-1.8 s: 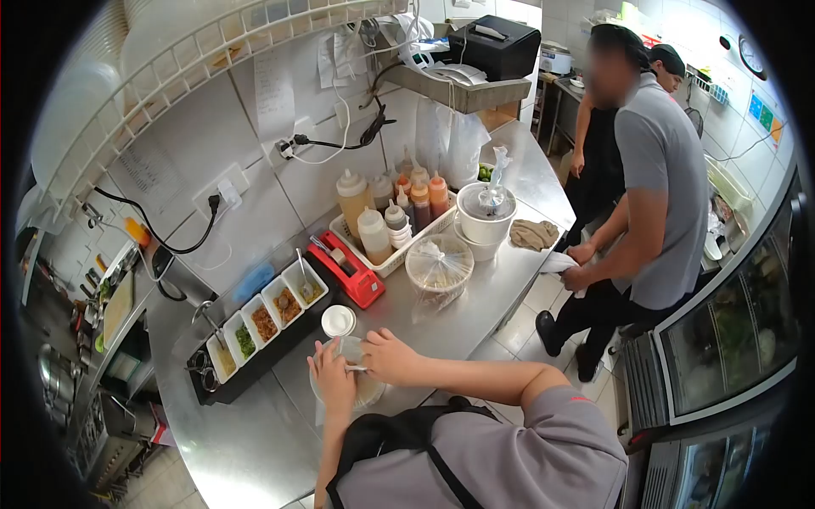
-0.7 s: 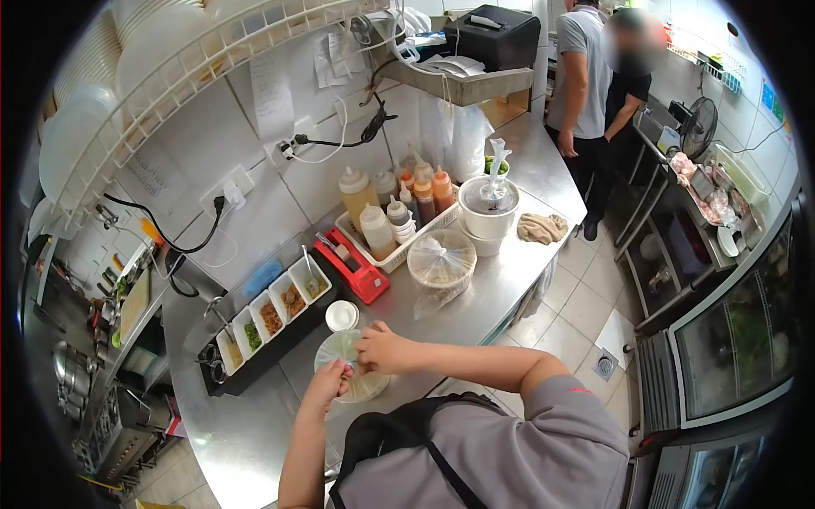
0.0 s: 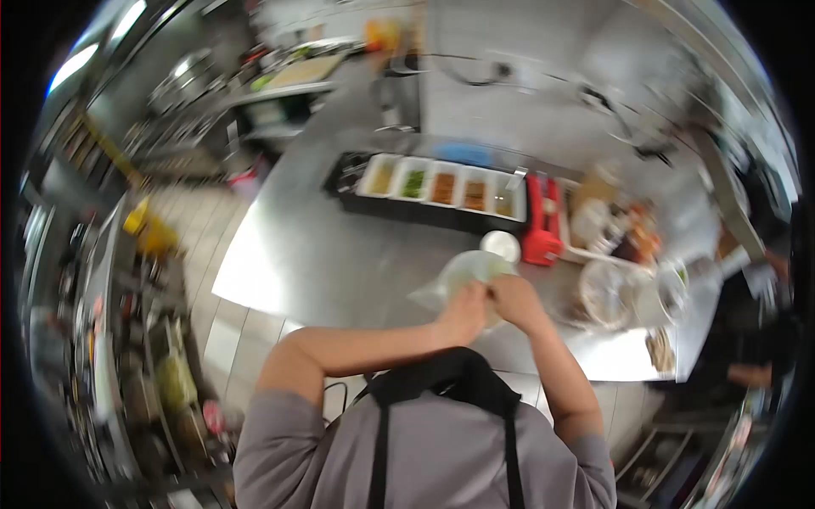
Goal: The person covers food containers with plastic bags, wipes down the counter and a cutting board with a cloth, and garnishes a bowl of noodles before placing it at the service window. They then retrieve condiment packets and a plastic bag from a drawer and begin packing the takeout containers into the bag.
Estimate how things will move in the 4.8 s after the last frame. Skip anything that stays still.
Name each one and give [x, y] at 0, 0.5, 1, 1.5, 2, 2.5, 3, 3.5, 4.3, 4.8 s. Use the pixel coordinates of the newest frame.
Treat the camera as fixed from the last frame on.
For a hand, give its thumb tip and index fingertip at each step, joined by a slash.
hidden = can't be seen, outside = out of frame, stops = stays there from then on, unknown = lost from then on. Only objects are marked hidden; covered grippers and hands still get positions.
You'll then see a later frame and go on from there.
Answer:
left hand: [477, 310]/[483, 290] [486, 318]/[480, 308] [475, 299]/[470, 294] [472, 292]/[471, 289] [484, 291]/[478, 289] [488, 285]/[484, 283] [496, 288]/[491, 279] [492, 287]/[493, 279] [285, 307]/[286, 310] [304, 300]/[303, 305]
right hand: [491, 295]/[494, 295] [483, 289]/[484, 289] [481, 294]/[480, 288] [476, 286]/[484, 290] [489, 280]/[491, 284] [489, 296]/[492, 291] [496, 281]/[495, 282] [499, 281]/[495, 285] [581, 251]/[581, 252] [538, 176]/[538, 177]

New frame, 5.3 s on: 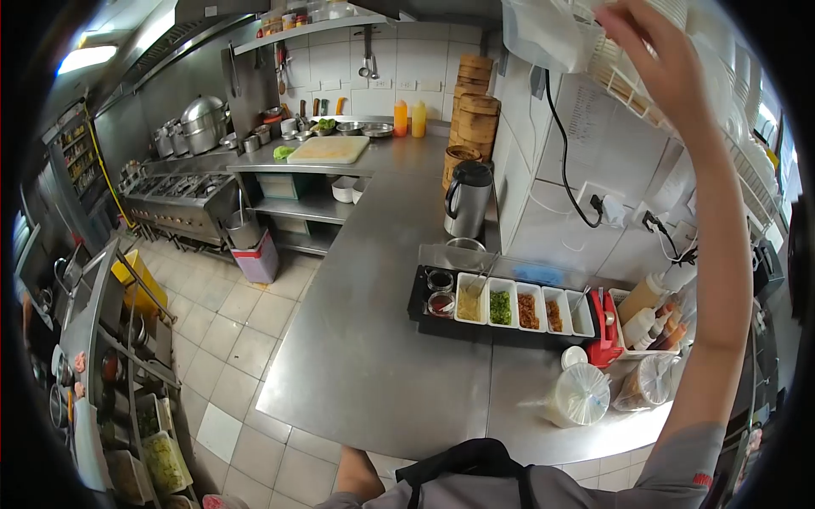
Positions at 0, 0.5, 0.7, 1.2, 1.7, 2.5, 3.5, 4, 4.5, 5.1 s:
white round plate: hidden [327, 440] [325, 454] [294, 474] [405, 416] [394, 407] [376, 397] stops
white paper towel: hidden hidden hidden hidden [420, 402] [394, 399] [378, 401] stops
left hand: [341, 411]/[341, 410] [321, 444]/[323, 440] [306, 473]/[306, 466] outside/[269, 499] [398, 446]/[393, 434] [369, 443]/[370, 441] [247, 454]/[252, 449] [216, 406]/[221, 405] [158, 425]/[154, 428] [233, 219]/[234, 219]
right hand: [609, 26]/[614, 32] outside outside [439, 96]/[426, 83] [433, 416]/[436, 414] [375, 414]/[371, 408] [359, 402]/[373, 378] [345, 375]/[360, 354] [253, 247]/[253, 242] [270, 212]/[273, 211]

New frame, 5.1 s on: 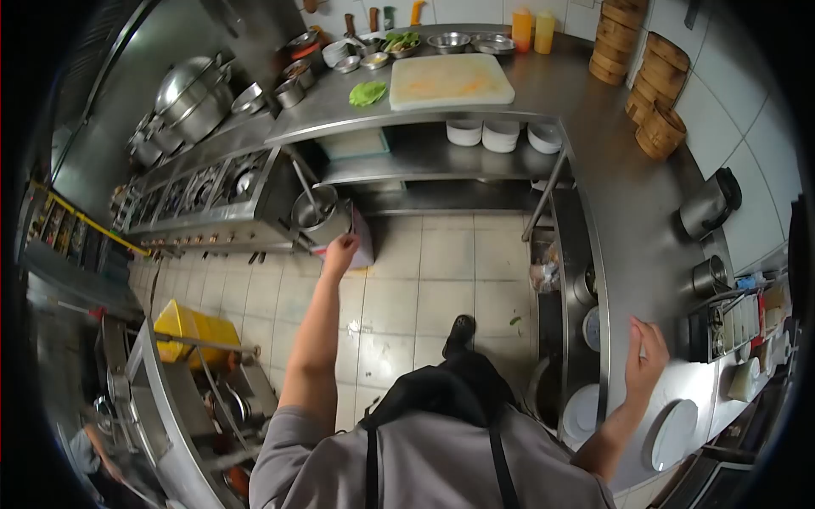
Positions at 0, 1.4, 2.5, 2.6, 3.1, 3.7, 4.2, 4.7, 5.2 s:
green cleaning cloth: [368, 93] [557, 151] [668, 347] [643, 335] [676, 262] [581, 189] [648, 312] [637, 255] [599, 222]
left hand: [355, 244]/[354, 242] [517, 122]/[524, 116] [556, 203]/[557, 204] [548, 194]/[547, 195] [521, 167]/[521, 169] [534, 175]/[536, 176] [537, 171]/[538, 173] [520, 165]/[521, 168] [548, 191]/[548, 193]
right hand: [638, 328]/[636, 320] [570, 127]/[574, 124] [665, 336]/[680, 345] [644, 315]/[662, 325] [672, 238]/[687, 252] [583, 176]/[590, 163] [655, 312]/[666, 327] [625, 233]/[643, 237] [594, 230]/[607, 212]

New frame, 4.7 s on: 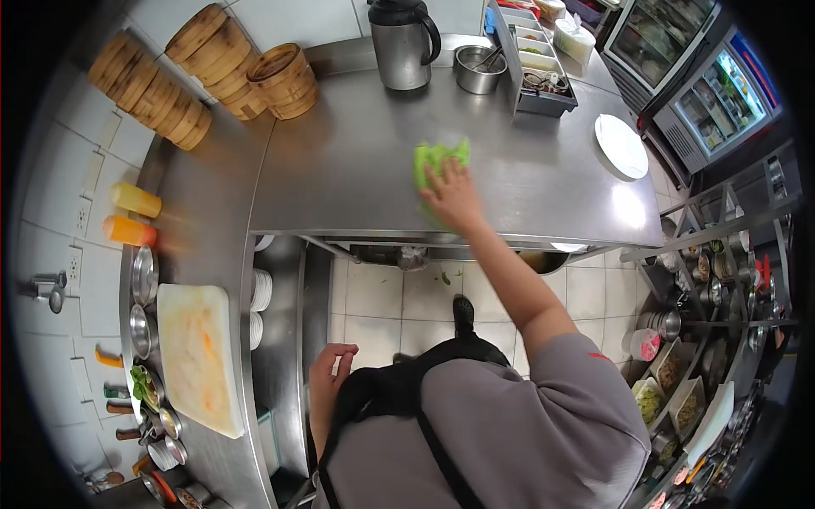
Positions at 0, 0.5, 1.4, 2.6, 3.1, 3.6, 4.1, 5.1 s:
green cleaning cloth: [441, 169] [398, 209] [679, 254] [586, 84] [572, 137] [379, 171] [212, 337] hidden
left hand: [349, 353]/[351, 350] [399, 335]/[398, 332] [484, 268]/[484, 266] [425, 278]/[424, 279] [421, 263]/[421, 264] [320, 343]/[322, 340] [273, 445]/[271, 440] [593, 426]/[594, 425]
right hand: [425, 192]/[431, 164] [416, 237]/[400, 216] [679, 250]/[688, 241] [594, 81]/[598, 78] [563, 145]/[565, 130] [371, 207]/[372, 182] [201, 332]/[186, 317] [618, 403]/[601, 395]

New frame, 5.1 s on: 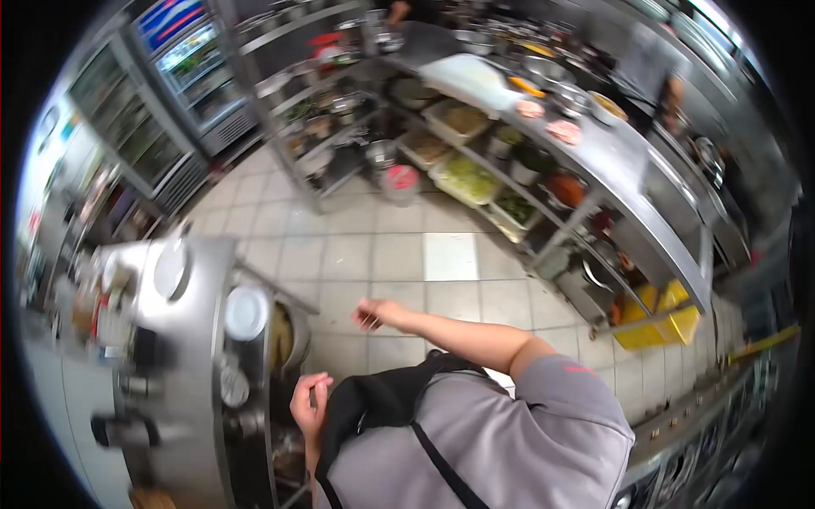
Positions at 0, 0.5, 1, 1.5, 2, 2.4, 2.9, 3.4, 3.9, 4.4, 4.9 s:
white paper bowl of noodles: [606, 109] [606, 109] [606, 109] [606, 109] [606, 107] [607, 108] [620, 112] [625, 104] [528, 77] [322, 109] [194, 177]
left hand: [325, 380]/[328, 376] [478, 179]/[480, 181] [573, 124]/[575, 127] [606, 126]/[598, 114] [610, 122]/[589, 101] [612, 121]/[590, 98] [621, 127]/[601, 100] [627, 122]/[603, 92] [542, 103]/[498, 71] [356, 115]/[296, 125] [222, 164]/[181, 191]
right hand: [363, 301]/[358, 319] [566, 214]/[551, 218] [629, 184]/[625, 179] [632, 127]/[631, 124] [619, 116]/[614, 113] [621, 119]/[616, 115] [635, 126]/[631, 121] [645, 122]/[641, 118] [554, 86]/[545, 83] [342, 93]/[331, 96] [193, 156]/[187, 162]

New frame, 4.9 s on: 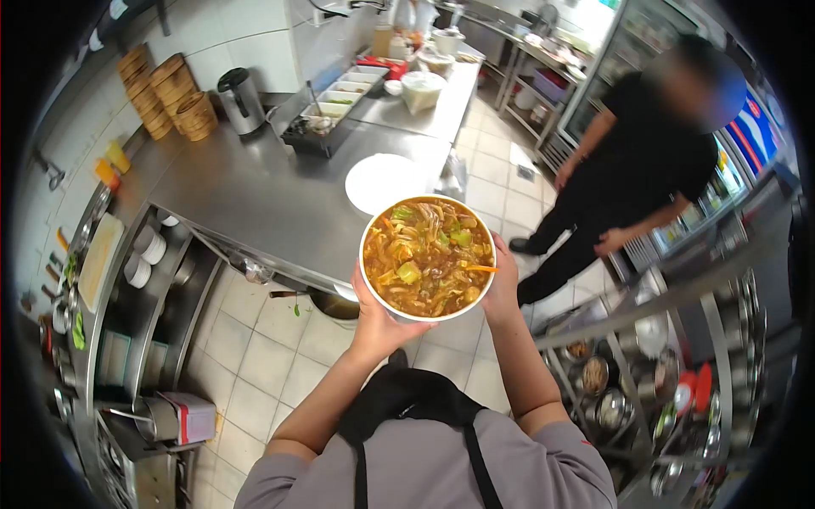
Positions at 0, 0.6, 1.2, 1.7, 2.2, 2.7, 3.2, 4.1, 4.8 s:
white round plate: [386, 182] [386, 182] [386, 182] [386, 205] [386, 198] [385, 183] [388, 174] stops
white paper bowl of noodles: [428, 257] [393, 167] [385, 176] [382, 183] [384, 179] [385, 167] stops
tan rag: [467, 57] [467, 57] [467, 57] [467, 57] [467, 57] [467, 57] [467, 57] [473, 56] [457, 76]
left hand: [431, 320]/[368, 253] [422, 196]/[359, 177] [415, 193]/[358, 186] [389, 225]/[371, 228] [394, 224]/[388, 226] [399, 211]/[402, 216] [366, 185]/[352, 199] [459, 56]/[450, 54] [432, 167]/[426, 174]
right hand: [484, 241]/[476, 228] [422, 146]/[412, 142] [404, 154]/[394, 154] [413, 124]/[407, 124] [424, 152]/[416, 143] [402, 103]/[396, 94] [483, 55]/[483, 56] [478, 53]/[477, 53] [444, 69]/[444, 71]

